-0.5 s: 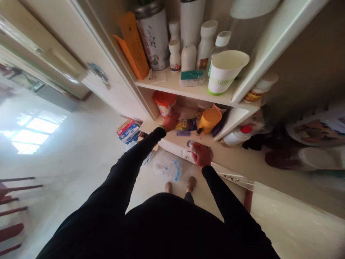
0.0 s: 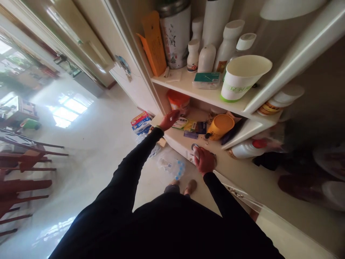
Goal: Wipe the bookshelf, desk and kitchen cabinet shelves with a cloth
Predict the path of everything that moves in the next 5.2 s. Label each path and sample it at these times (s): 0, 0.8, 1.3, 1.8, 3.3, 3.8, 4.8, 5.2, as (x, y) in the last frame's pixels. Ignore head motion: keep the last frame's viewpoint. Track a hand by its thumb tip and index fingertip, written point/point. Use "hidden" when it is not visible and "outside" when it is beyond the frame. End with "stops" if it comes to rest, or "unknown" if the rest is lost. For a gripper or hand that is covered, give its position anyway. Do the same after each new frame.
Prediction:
grey-white cloth: (195, 152) (196, 151) (196, 152) (196, 152) (211, 157) stops
green and yellow packet: (180, 124) (177, 106) hidden hidden (178, 96) stops
bunch of dark flat packets: (196, 127) (196, 127) (196, 127) (196, 127) (191, 126) (196, 128) (186, 124) (184, 125)
left hand: (177, 118)/(179, 111) (182, 120)/(186, 103) unknown
right hand: (195, 155)/(195, 147) (195, 155)/(195, 147) (195, 154)/(195, 146) (195, 154)/(195, 146) (212, 155)/(214, 150) (214, 155)/(217, 151) stops

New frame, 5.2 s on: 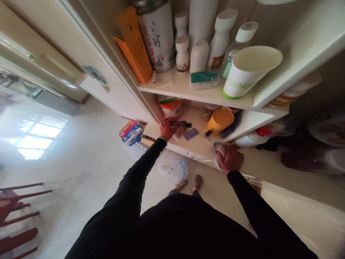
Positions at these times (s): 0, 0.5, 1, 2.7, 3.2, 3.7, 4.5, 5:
bunch of dark flat packets: (180, 127) (180, 127) (189, 131) hidden (170, 100) (171, 98) (164, 98) (164, 98)
nail polish bottle with black cap: (208, 135) (208, 135) (208, 135) (208, 135) (208, 135) (208, 135) (205, 133) (178, 68)
left hand: (175, 127)/(171, 121) (177, 131)/(174, 124) (188, 134)/(184, 132) unknown

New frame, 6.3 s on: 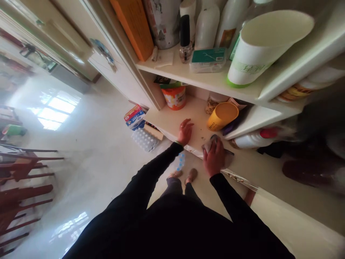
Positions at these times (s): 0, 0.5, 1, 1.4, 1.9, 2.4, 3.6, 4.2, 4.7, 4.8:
grey-white cloth: (211, 144) (198, 145) (184, 146) (191, 136) (173, 129) (176, 123) (141, 120) (148, 118) (151, 118) (147, 118)
left hand: (191, 126)/(194, 125) (183, 135)/(183, 131) (182, 140)/(184, 136) (174, 126)/(173, 120) (166, 121)/(164, 115) (153, 119)/(155, 115) (143, 119)/(142, 115) (155, 119)/(159, 114) (158, 122)/(161, 117) (155, 118)/(158, 113)

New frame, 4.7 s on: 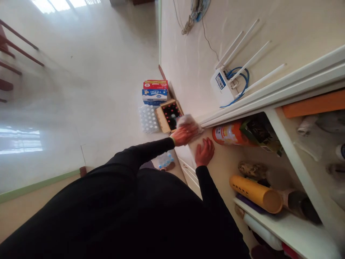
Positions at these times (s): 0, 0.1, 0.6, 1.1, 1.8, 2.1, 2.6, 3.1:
grey-white cloth: (188, 124) (183, 120) (183, 121) (184, 123) (182, 123) (181, 123) (200, 117) (218, 110)
left hand: (192, 135)/(198, 132) (192, 128)/(198, 124) (192, 134)/(199, 129) (193, 135)/(198, 127) unknown
right hand: (200, 144)/(203, 139) (200, 144)/(203, 139) (201, 144)/(203, 139) (207, 146)/(206, 139) (213, 148)/(210, 142) (212, 147)/(209, 142) (208, 146)/(206, 141) (207, 146)/(206, 142)

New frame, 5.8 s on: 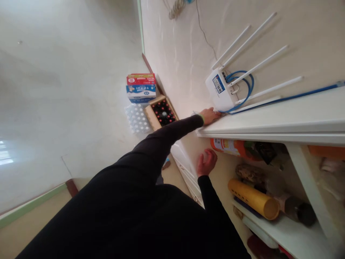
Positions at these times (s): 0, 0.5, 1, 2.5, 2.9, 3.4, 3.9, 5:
grey-white cloth: (214, 115) (171, 139) (190, 134) (220, 112) (223, 107) (223, 102) (218, 109) (200, 153)
left hand: (216, 117)/(220, 119) (173, 143)/(180, 148) (195, 129)/(202, 126) (228, 104)/(233, 100) (235, 100)/(233, 96) (226, 94)/(228, 88) (220, 108)/(223, 107) (186, 166)/(194, 165)
right hand: (202, 154)/(204, 151) (201, 153)/(203, 151) (200, 153)/(203, 150) (201, 153)/(203, 150) (201, 153)/(203, 150) (201, 152)/(203, 150) (201, 153)/(203, 150) (198, 168)/(199, 166)

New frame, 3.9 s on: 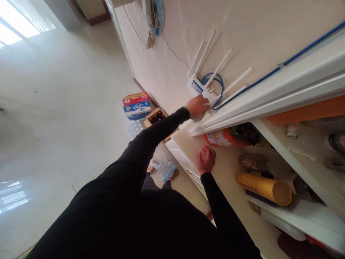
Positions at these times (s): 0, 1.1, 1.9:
grey-white cloth: (204, 108) (197, 151) (178, 129)
left hand: (206, 107)/(208, 105) (185, 166)/(193, 163) (167, 143)/(172, 131)
right hand: (200, 151)/(201, 149) (198, 166)/(199, 164) (170, 137)/(170, 127)

